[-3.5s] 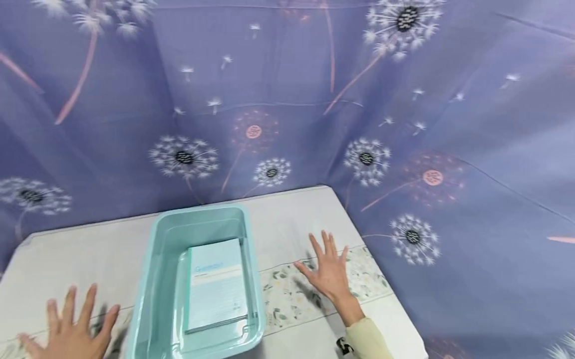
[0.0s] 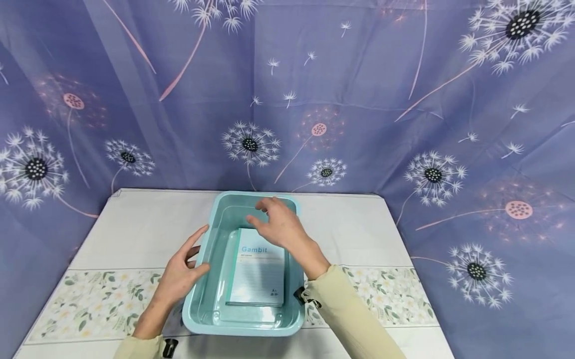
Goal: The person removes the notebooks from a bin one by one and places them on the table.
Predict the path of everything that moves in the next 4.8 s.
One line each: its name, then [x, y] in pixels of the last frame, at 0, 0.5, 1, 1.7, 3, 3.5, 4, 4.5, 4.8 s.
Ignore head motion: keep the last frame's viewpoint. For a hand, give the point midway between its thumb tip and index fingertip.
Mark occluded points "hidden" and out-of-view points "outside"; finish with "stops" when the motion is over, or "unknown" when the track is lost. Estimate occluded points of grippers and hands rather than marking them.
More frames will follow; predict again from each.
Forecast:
light blue Gambit notebook: [257, 266] [257, 266] [257, 266] [256, 267] [256, 285] [256, 284] [257, 264] [259, 249] [264, 237]
right hand: [254, 212] [241, 223] [245, 220] [242, 230] [245, 244] [242, 247] [240, 231] [242, 212] [248, 201]

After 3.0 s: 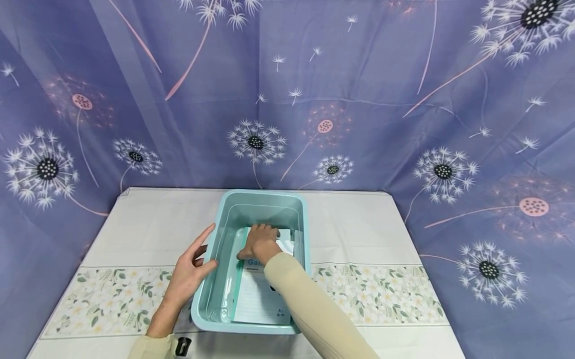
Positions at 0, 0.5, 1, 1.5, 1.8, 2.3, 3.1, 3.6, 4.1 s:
light blue Gambit notebook: [262, 283] [263, 282] [264, 262] [266, 247] [272, 235] [285, 221] [338, 228] [371, 238] [379, 246]
right hand: [251, 243] [248, 245] [247, 229] [248, 210] [254, 199] [273, 181] [330, 181] [355, 197] [357, 212]

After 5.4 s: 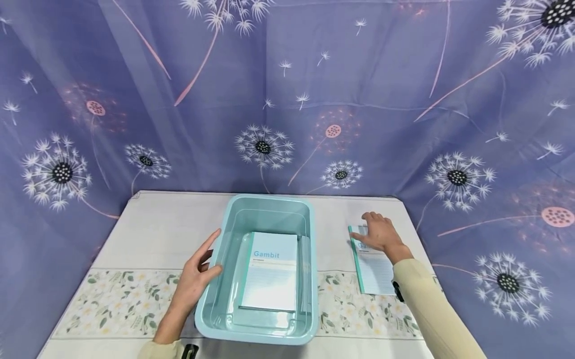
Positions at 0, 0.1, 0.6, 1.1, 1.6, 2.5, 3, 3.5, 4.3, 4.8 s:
right hand: [361, 226] [362, 225] [361, 222] [349, 213] [330, 208] [303, 207] [289, 212] [272, 214] [261, 219] [261, 223]

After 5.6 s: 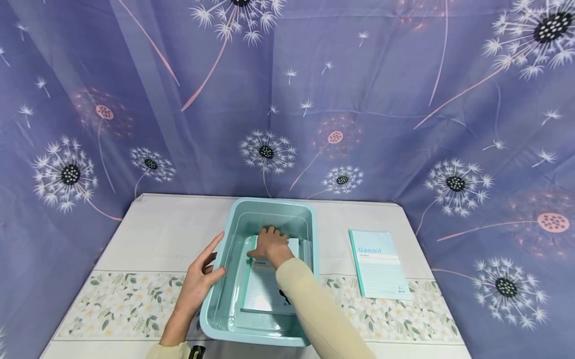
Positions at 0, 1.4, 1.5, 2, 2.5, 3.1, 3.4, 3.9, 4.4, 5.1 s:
light blue Gambit notebook: [271, 275] [272, 287] [272, 288] [273, 287] [276, 270] [279, 252] [281, 245] [295, 238] [317, 239] [368, 259]
right hand: [259, 241] [259, 255] [258, 256] [257, 254] [258, 236] [259, 214] [260, 207] [276, 194] [300, 191] [349, 209]

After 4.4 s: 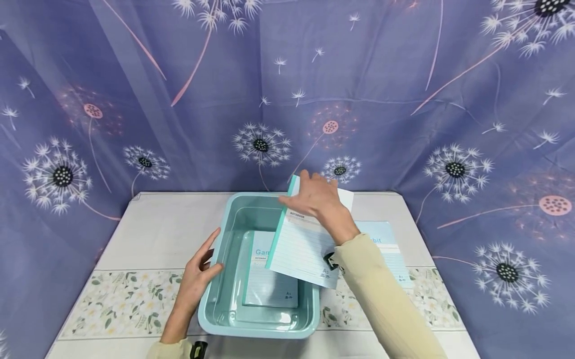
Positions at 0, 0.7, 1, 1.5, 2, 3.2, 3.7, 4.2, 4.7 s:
light blue Gambit notebook: [311, 232] [364, 251] [379, 262] [393, 283] [397, 302] [397, 312] [392, 308] stops
right hand: [295, 184] [345, 201] [357, 217] [366, 246] [365, 265] [363, 271] [358, 244] [330, 218] [296, 210]

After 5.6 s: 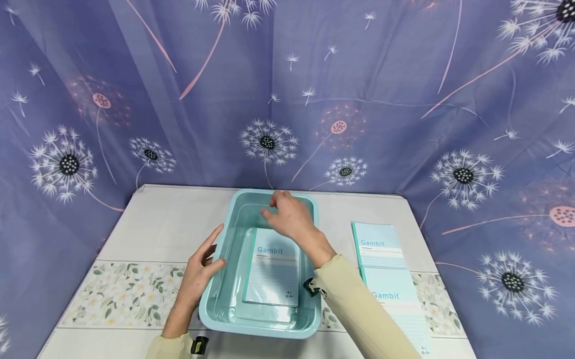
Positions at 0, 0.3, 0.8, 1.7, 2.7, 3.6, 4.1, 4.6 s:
light blue Gambit notebook: [273, 266] [273, 266] [273, 266] [272, 267] [273, 276] [275, 273] [275, 256] [282, 237]
right hand: [269, 209] [265, 215] [268, 217] [261, 236] [259, 243] [257, 240] [254, 218] [261, 198]

